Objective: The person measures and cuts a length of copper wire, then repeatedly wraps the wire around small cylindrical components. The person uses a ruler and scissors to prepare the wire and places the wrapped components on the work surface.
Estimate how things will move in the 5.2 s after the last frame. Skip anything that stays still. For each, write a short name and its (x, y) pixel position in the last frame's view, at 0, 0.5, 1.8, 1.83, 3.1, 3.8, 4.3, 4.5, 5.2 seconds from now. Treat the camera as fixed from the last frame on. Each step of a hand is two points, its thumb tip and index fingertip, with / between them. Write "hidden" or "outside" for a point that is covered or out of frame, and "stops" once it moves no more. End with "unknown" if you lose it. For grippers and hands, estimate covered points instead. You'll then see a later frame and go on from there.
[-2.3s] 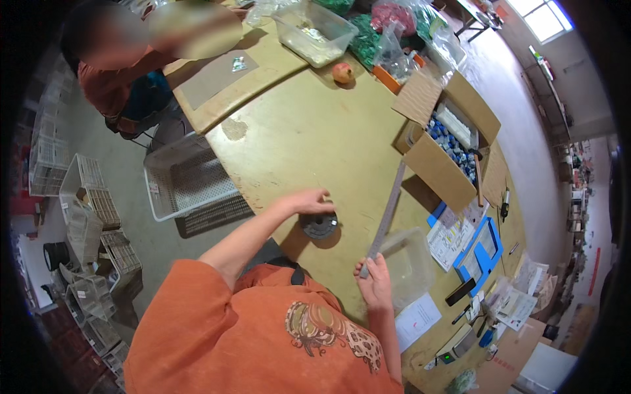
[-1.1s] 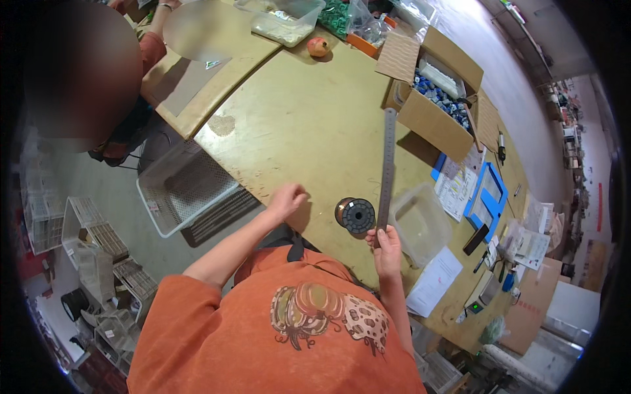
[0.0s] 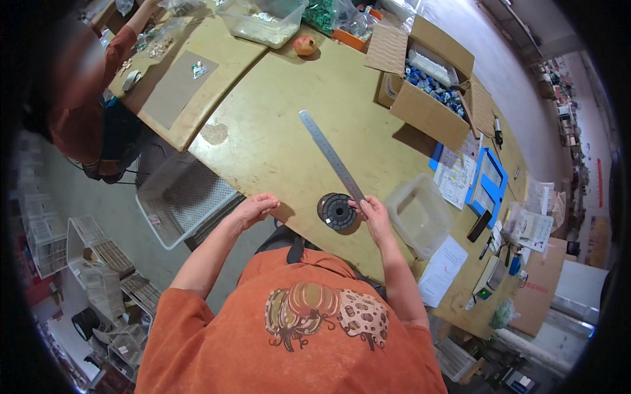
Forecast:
steel ruler: (332, 160) (232, 150) (253, 156) (253, 156) (248, 163) stops
left hand: (278, 200)/(276, 205) (246, 171)/(245, 175) (244, 160)/(247, 162) (244, 161)/(247, 162) (244, 165)/(241, 170) stops
right hand: (363, 202)/(358, 202) (289, 180)/(286, 180) (302, 174)/(298, 173) (303, 174)/(300, 174) (298, 175)/(298, 176) (303, 180)/(302, 182) stops

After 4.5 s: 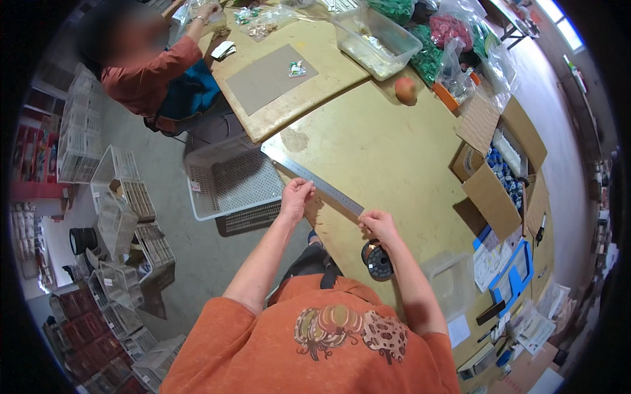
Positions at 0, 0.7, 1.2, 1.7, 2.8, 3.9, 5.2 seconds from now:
left hand: (311, 182)/(308, 183) (310, 183)/(307, 185) (310, 183)/(306, 184) (309, 181)/(305, 183) (326, 193)/(327, 192) (321, 186)/(319, 187) (316, 182)/(314, 183)

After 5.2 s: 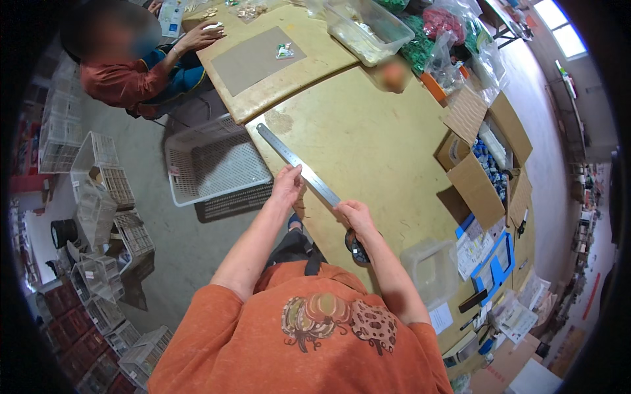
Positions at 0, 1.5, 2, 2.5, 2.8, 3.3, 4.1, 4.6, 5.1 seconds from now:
left hand: (299, 166)/(298, 167) (372, 216)/(375, 212) (380, 221)/(378, 220) (381, 221)/(378, 219) (388, 221)/(386, 221) (392, 221)/(390, 220) (399, 222)/(397, 223) (400, 240)/(400, 242) (361, 260)/(384, 236)
right hand: (338, 205)/(337, 210) (375, 219)/(370, 217) (385, 223)/(384, 222) (389, 224)/(390, 222) (393, 217)/(392, 214) (402, 221)/(404, 220) (405, 221)/(405, 218) (413, 236)/(411, 235) (453, 248)/(451, 247)

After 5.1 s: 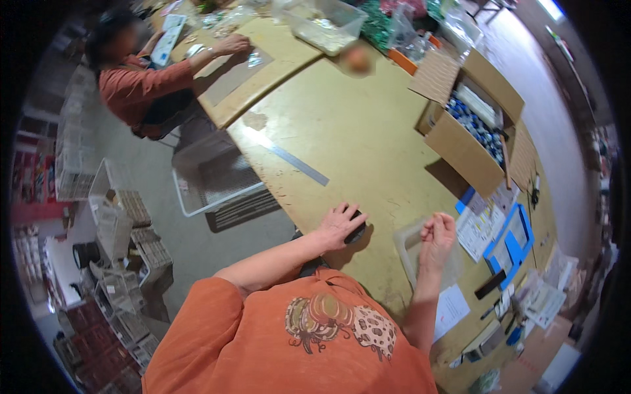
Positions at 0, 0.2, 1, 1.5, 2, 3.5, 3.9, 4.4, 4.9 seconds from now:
black spool of copper wire: (351, 227) (333, 227) (205, 216) (162, 249) (118, 255) (76, 124) (81, 107) (93, 78) (104, 51)
left hand: (347, 242)/(366, 214) (335, 239)/(336, 209) (218, 220)/(201, 207) (169, 249)/(157, 249) (123, 254)/(117, 253) (77, 127)/(75, 120) (81, 109)/(81, 103) (92, 80)/(95, 73) (102, 52)/(105, 45)
right hand: (438, 217)/(436, 216) (439, 225)/(438, 226) (218, 162)/(218, 162) (132, 196)/(132, 198) (92, 209)/(93, 211) (80, 96)/(80, 97) (91, 78)/(91, 79) (99, 55)/(99, 56) (106, 41)/(106, 42)

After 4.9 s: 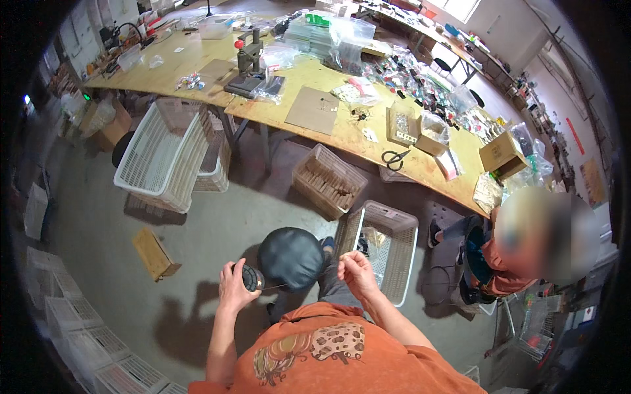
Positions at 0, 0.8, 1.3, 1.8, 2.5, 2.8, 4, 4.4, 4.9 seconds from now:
black spool of copper wire: (251, 279) (348, 133) (349, 131) (351, 127) stops
length of thin copper wire: hidden hidden (367, 181) (370, 187) (344, 201) (330, 198) (328, 189) (326, 187) (324, 172)
left hand: (258, 287)/(243, 261) (355, 136)/(356, 114) (350, 132)/(361, 118) (350, 133)/(359, 122) (346, 198)/(347, 200) (333, 197)/(335, 200) (330, 175)/(333, 176) (326, 173)/(328, 174) (324, 171)/(325, 173)
right hand: (347, 256)/(345, 258) (418, 167)/(417, 168) (398, 191)/(397, 192) (386, 199)/(387, 197) (347, 206)/(346, 205) (328, 208)/(327, 209) (324, 212)/(324, 215) (321, 211)/(321, 214) (376, 178)/(376, 177)

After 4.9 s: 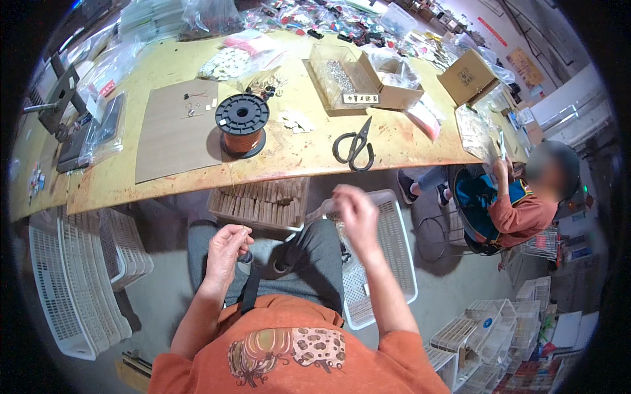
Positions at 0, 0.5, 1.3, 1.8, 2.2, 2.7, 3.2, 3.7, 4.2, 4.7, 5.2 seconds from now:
black scissors: (357, 145) (371, 150) (285, 246) (259, 244) (248, 239) (242, 239) (241, 240) (257, 238) (252, 283) (247, 283) (248, 266)
length of thin copper wire: (246, 230) (256, 228) (231, 236) (231, 238) (226, 237) (223, 237) (224, 237) (196, 226) (176, 232) (200, 243) (210, 253)
left hand: (245, 231)/(249, 231) (249, 229)/(253, 231) (225, 236)/(230, 239) (226, 237)/(231, 240) (222, 237)/(226, 238) (221, 237)/(226, 238) (222, 238)/(225, 237) (188, 228)/(193, 226) (123, 194)/(120, 194) (148, 196)/(146, 196) (168, 207)/(168, 204)
right hand: (342, 200)/(340, 195) (365, 157)/(372, 154) (284, 258)/(282, 250) (253, 257)/(255, 245) (243, 254)/(246, 242) (240, 254)/(240, 245) (237, 260)/(245, 240) (251, 249)/(255, 243) (257, 294)/(240, 292) (247, 298)/(231, 288) (263, 276)/(231, 273)

